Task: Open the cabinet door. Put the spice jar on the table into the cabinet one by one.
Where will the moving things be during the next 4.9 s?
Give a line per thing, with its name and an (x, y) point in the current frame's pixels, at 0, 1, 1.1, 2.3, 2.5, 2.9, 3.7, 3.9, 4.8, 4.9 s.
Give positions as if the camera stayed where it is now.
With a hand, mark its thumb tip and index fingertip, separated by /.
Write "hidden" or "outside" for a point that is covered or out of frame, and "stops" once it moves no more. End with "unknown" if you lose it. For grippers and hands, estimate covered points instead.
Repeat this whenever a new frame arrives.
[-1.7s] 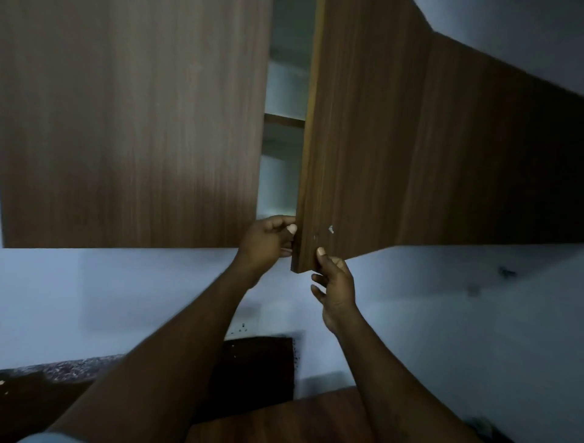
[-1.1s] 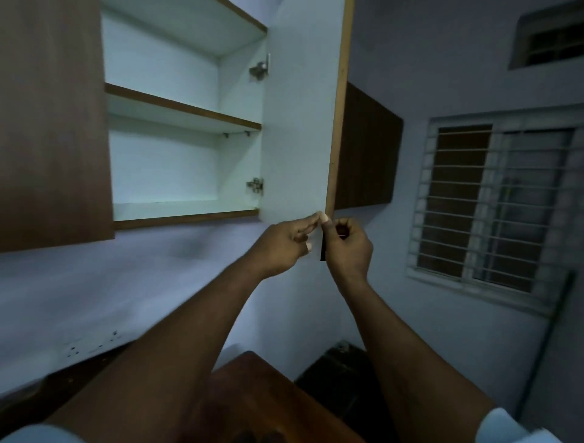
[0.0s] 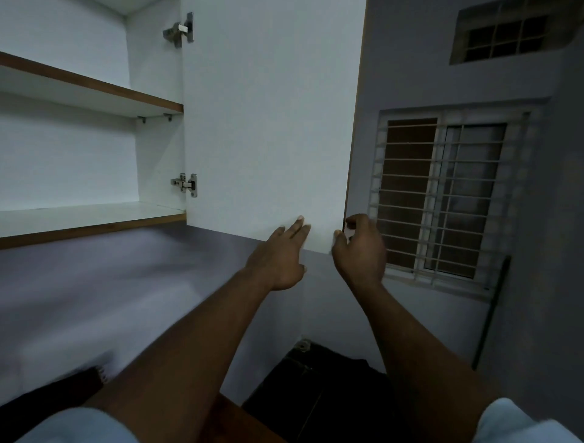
wooden cabinet door: (272, 119) (213, 135) stops
left hand: (306, 268)/(306, 222) outside outside outside unknown
right hand: (339, 232)/(349, 223) (79, 260)/(83, 259) (43, 268)/(48, 261) unknown

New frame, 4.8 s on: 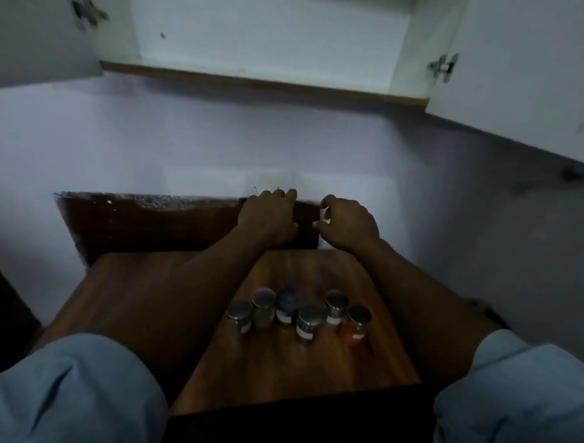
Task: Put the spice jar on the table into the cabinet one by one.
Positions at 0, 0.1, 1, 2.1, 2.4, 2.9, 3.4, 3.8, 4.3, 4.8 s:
silver-lidded jar of orange powder: (357, 324) (357, 324) (357, 309) (355, 175) (373, 104) (398, 50) (395, 65) stops
left hand: (298, 224)/(291, 191) (312, 244)/(307, 212) (349, 315)/(350, 292) (366, 196)/(348, 178) (381, 127)/(360, 107) (396, 72)/(388, 54) (397, 88)/(390, 72) (400, 87)/(384, 73) (391, 87)/(380, 89) (362, 153)/(369, 147)
right hand: (314, 223)/(322, 207) (326, 243)/(332, 228) (347, 324)/(362, 303) (365, 181)/(376, 170) (371, 113)/(386, 105) (402, 50)/(407, 41) (396, 71)/(393, 72) (398, 69)/(399, 74) (397, 82)/(404, 83) (370, 151)/(370, 149)

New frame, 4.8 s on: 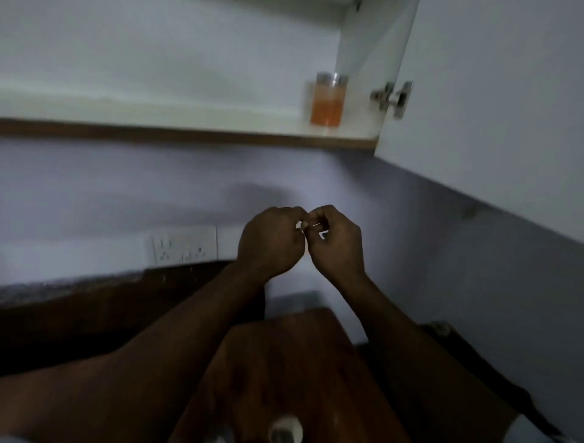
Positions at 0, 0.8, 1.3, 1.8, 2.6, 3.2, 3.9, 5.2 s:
silver-lidded jar of brown whole spice: (286, 430) (288, 435) (289, 383) (291, 322) (299, 72) (297, 89) (292, 87) (283, 88)
left hand: (296, 229)/(307, 218) outside/(285, 405) unknown
right hand: (308, 226)/(307, 222) (285, 438)/(292, 410) unknown

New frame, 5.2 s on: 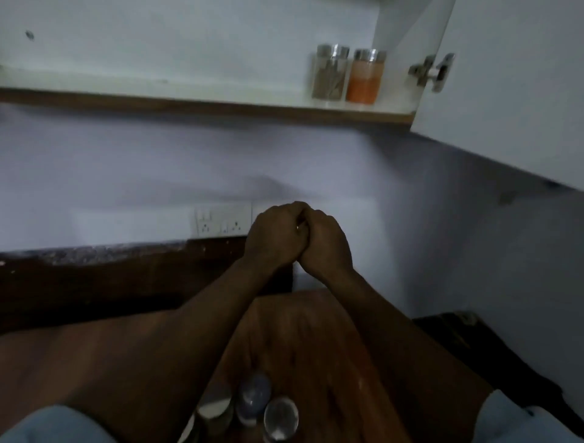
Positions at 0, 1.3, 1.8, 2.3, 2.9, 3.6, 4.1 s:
silver-lidded jar with a little dark spice: (280, 421) (280, 405) (298, 312) (299, 183) (305, 19) (295, 58) (296, 55)
left hand: (304, 222)/(311, 212) (285, 417)/(279, 379) (289, 313)/(291, 293) (309, 203)/(282, 169) (299, 43)/(287, 12) (302, 86)/(287, 55) (298, 79)/(287, 77)
right hand: (297, 234)/(295, 222) (274, 422)/(284, 380) (306, 311)/(319, 275) (303, 197)/(314, 186) (301, 25)/(325, 16) (294, 75)/(311, 58) (296, 74)/(319, 53)

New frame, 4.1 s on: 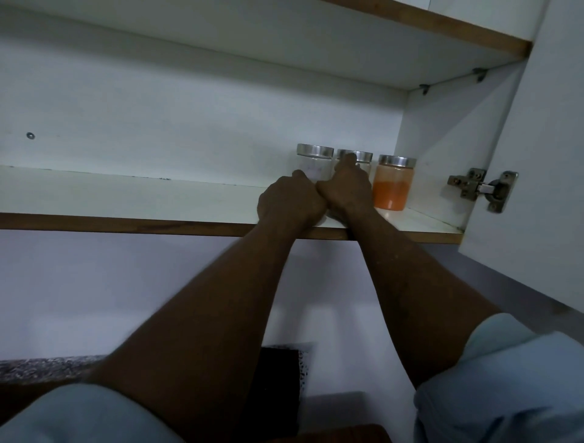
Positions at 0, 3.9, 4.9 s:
spice jar with dark grey lid: hidden (261, 149) (265, 165)
left hand: (315, 191)/(302, 186) (261, 154)/(232, 141) (273, 195)/(258, 181)
right hand: (313, 183)/(339, 162) (250, 173)/(282, 164) (269, 190)/(283, 180)

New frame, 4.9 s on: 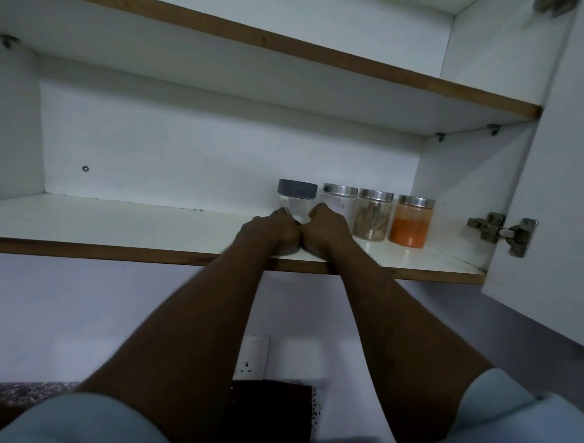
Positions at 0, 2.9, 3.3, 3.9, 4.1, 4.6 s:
silver-lidded jar of green spice: hidden outside (241, 284) (250, 189) (253, 190) (251, 196)
left hand: (304, 231)/(287, 216) outside (230, 297)/(238, 263) (238, 217)/(238, 194) (242, 218)/(231, 180) (246, 219)/(230, 188)

